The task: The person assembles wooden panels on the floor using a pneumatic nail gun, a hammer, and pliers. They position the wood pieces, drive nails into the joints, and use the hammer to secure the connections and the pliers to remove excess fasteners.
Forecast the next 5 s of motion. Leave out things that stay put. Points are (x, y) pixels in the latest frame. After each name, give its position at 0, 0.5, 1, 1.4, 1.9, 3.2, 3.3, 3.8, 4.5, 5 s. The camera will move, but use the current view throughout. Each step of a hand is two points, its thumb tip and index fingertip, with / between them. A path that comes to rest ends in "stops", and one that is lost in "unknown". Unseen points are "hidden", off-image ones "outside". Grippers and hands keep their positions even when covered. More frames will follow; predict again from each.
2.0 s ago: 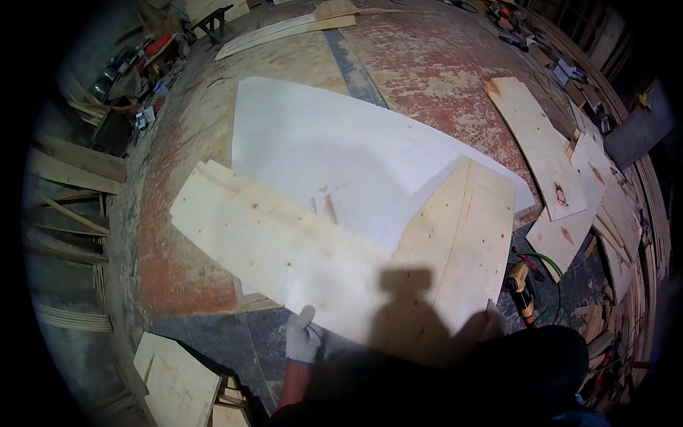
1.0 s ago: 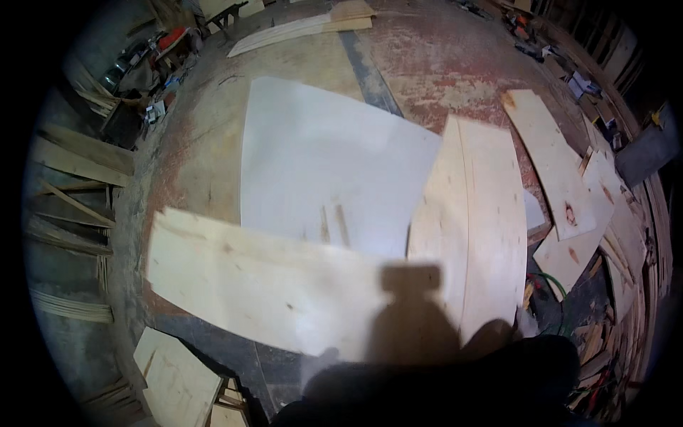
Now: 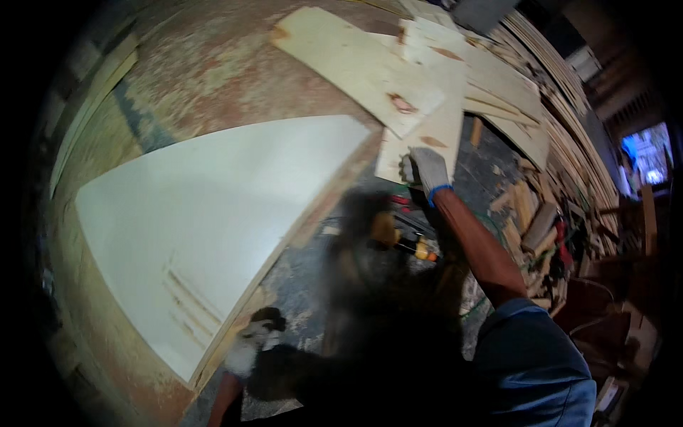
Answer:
curved plywood panel with large knot: (357, 69) (360, 76) (352, 74) (303, 175) (245, 183) (218, 224) (217, 229) (230, 217) (238, 232) (213, 225)
plain curved plywood panel: hidden hidden hidden hidden hidden (195, 215) (194, 220) (207, 214) (213, 229) (183, 202)
wooden-handled claw hammer: hidden (338, 270) (338, 270) (338, 270) (338, 270) (317, 251) (308, 218) (312, 138) (309, 159) (264, 145)
left hand: (262, 334)/(270, 327) (255, 343)/(260, 336) (239, 306)/(248, 302) (272, 212)/(279, 211) (208, 216)/(210, 217) (170, 326)/(160, 311) (169, 321)/(155, 297) (185, 313)/(179, 278) (195, 318)/(190, 285) (168, 280)/(161, 256)
right hand: (406, 156)/(402, 166) (401, 127)/(397, 137) (369, 114)/(364, 126) (290, 327)/(292, 337) (376, 288)/(380, 279) (310, 263)/(316, 255) (298, 235)/(301, 224) (312, 172)/(327, 169) (323, 191)/(338, 170) (277, 175)/(297, 161)

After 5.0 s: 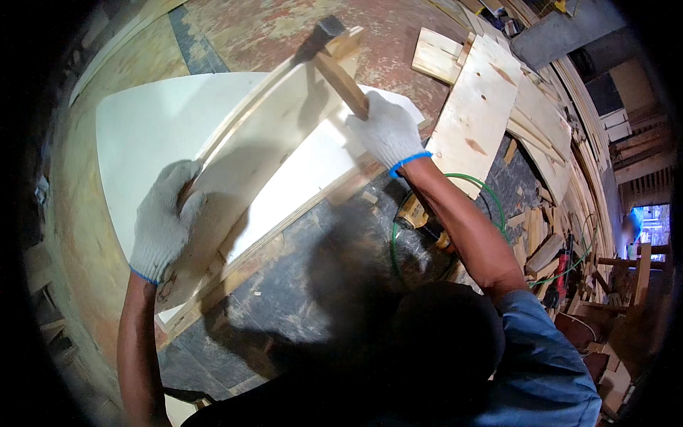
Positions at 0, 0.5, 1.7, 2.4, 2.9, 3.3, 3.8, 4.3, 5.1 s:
curved plywood panel with large knot: (254, 155) (243, 150) (278, 173) (262, 176) (257, 182) (238, 177) (229, 176) (229, 173) (181, 197)
plain curved plywood panel: (243, 112) (227, 92) (262, 160) (245, 158) (243, 152) (216, 121) (208, 121) (210, 110) (189, 191)
wooden-handled claw hammer: (345, 85) (313, 73) (421, 111) (408, 102) (393, 109) (354, 81) (349, 72) (328, 92) (337, 183)
left hand: (193, 193)/(194, 164) (199, 163)/(193, 155) (194, 263)/(191, 242) (192, 259)/(183, 244) (192, 249)/(185, 238) (171, 216)/(168, 216) (172, 203)/(169, 200) (173, 191)/(164, 192) (156, 141)/(149, 158)
right hand: (348, 118)/(367, 112) (324, 103)/(338, 99) (411, 141)/(417, 134) (410, 136)/(426, 129) (388, 133)/(408, 139) (355, 113)/(373, 110) (343, 99)/(361, 97) (326, 112)/(334, 110) (331, 213)/(343, 215)

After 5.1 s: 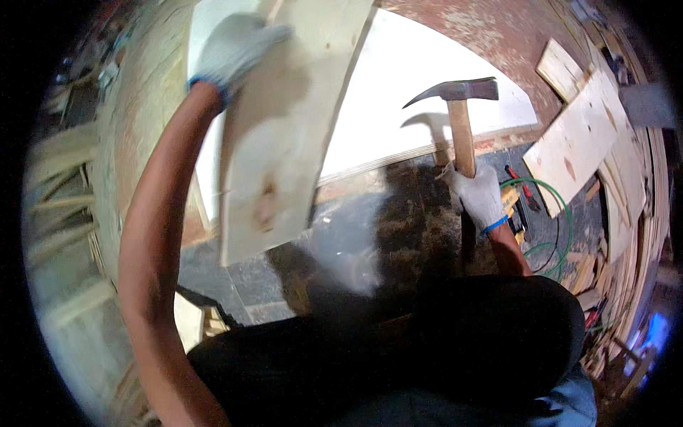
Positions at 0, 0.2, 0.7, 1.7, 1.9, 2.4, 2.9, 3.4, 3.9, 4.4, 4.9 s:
curved plywood panel with large knot: (293, 96) (306, 111) (321, 111) (311, 146) (313, 150) (327, 137) (324, 132) (333, 126) (322, 148) (313, 123) (329, 125)
plain curved plywood panel: (300, 95) (290, 118) (306, 114) (243, 230) (253, 241) (252, 149) stops
wooden-handled claw hammer: (462, 144) (424, 161) (410, 170) (312, 201) (318, 204) (319, 225) (312, 212) (323, 252) (310, 253) (305, 239) (346, 274)
left hand: (289, 30)/(268, 48) (295, 40)/(273, 51) (308, 32)/(293, 46) (305, 99)/(308, 87) (300, 112)/(302, 107) (324, 96)/(324, 103) (318, 102)/(323, 103) (331, 87)/(324, 91) (312, 101)/(313, 103) (299, 117)/(301, 112) (319, 100)/(318, 98)
right hand: (442, 171)/(449, 178) (422, 203)/(428, 184) (425, 208)/(416, 175) (351, 210)/(357, 199) (357, 217)/(362, 205) (369, 225)/(369, 210) (355, 219)/(354, 213) (380, 253)/(385, 238) (361, 244)/(361, 230) (350, 238)/(354, 227) (376, 253)/(376, 245)

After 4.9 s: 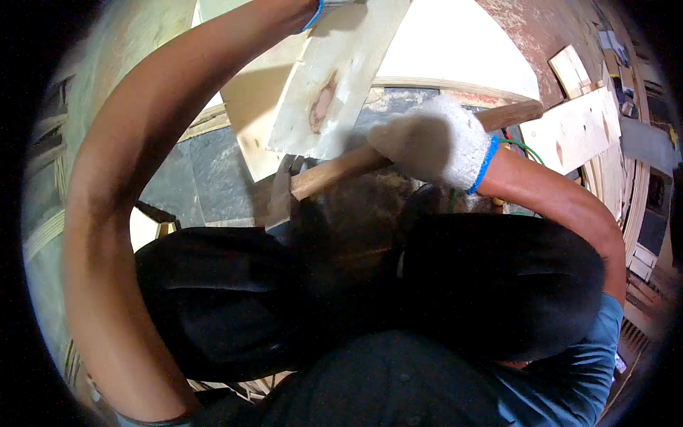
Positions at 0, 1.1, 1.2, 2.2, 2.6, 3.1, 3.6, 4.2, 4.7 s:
curved plywood panel with large knot: (352, 32) (327, 44) (345, 40) (386, 63) (437, 57) (434, 36) (413, 25) (402, 36) (401, 40)
wooden-handled claw hammer: (347, 165) (322, 151) (338, 150) (406, 170) (412, 167) (420, 164) (427, 161) (422, 145) (403, 137)
left hand: outside (324, 19)/(326, 16) (321, 20)/(320, 19) outside (335, 83)/(332, 95) (391, 58)/(378, 64) (356, 30)/(344, 39) (351, 31)/(349, 24) (350, 31)/(347, 24)
right hand: (387, 145)/(387, 139) (361, 151)/(354, 142) (365, 151)/(360, 144) (409, 189)/(411, 179) (422, 186)/(423, 182) (426, 149)/(425, 160) (425, 190)/(423, 192) (447, 165)/(453, 155) (434, 154)/(439, 145)

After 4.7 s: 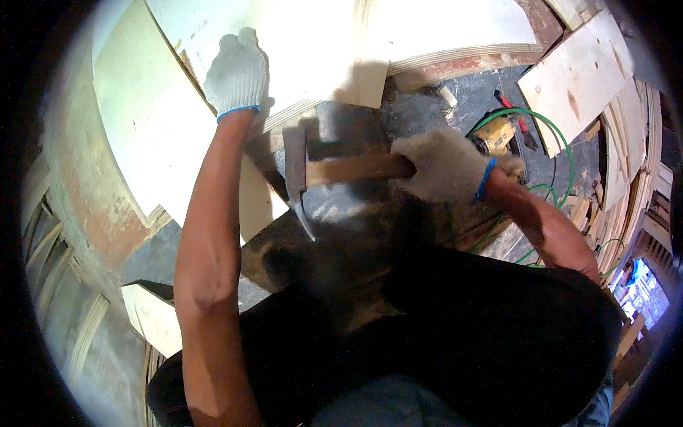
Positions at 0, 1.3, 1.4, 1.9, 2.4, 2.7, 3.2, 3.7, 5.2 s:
curved plywood panel with large knot: (318, 27) (333, 31) (319, 64) (317, 34) (308, 35) (321, 33) (306, 34) (314, 31) (324, 9)
wooden-handled claw hammer: (357, 168) (366, 97) (378, 100) (363, 115) (373, 107) (363, 116) (379, 108) (402, 158) (390, 161)
left hand: (251, 47)/(245, 40) (257, 45)/(247, 43) (252, 42)/(245, 44) (251, 36)/(247, 42) (250, 37)/(245, 40) (249, 38)/(245, 41) (250, 37)/(248, 42) (250, 34)/(245, 38) (261, 26)/(261, 43)
right hand: (404, 179)/(410, 162) (388, 155)/(387, 152) (388, 166)/(393, 163) (381, 162)/(386, 162) (375, 153)/(383, 153) (378, 160)/(386, 151) (382, 154)/(390, 152) (411, 197)/(409, 194) (402, 181)/(415, 155)

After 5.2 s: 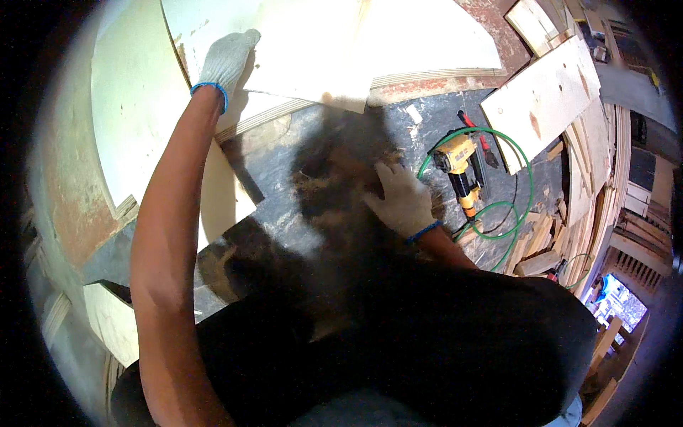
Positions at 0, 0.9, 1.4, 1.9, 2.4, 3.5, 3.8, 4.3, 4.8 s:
curved plywood panel with large knot: (315, 27) (304, 28) (316, 29) (318, 31) (319, 29) outside outside outside outside
wooden-handled claw hammer: (357, 173) (387, 102) (370, 120) (363, 117) (362, 128) (399, 187) stops
left hand: (257, 35)/(253, 51) (263, 32)/(252, 37) (265, 31)/(253, 36) (264, 32)/(253, 38) (265, 32)/(253, 35) (296, 20)/(280, 13) outside (200, 62)/(215, 60) (235, 71)/(252, 69)
right hand: (368, 192)/(381, 169) (388, 175)/(394, 170) (377, 177)/(383, 170) (373, 174)/(380, 167) (372, 175)/(379, 166) (454, 92)/(445, 59) (344, 72)/(325, 50) (462, 133)/(466, 125) (483, 158)/(490, 155)

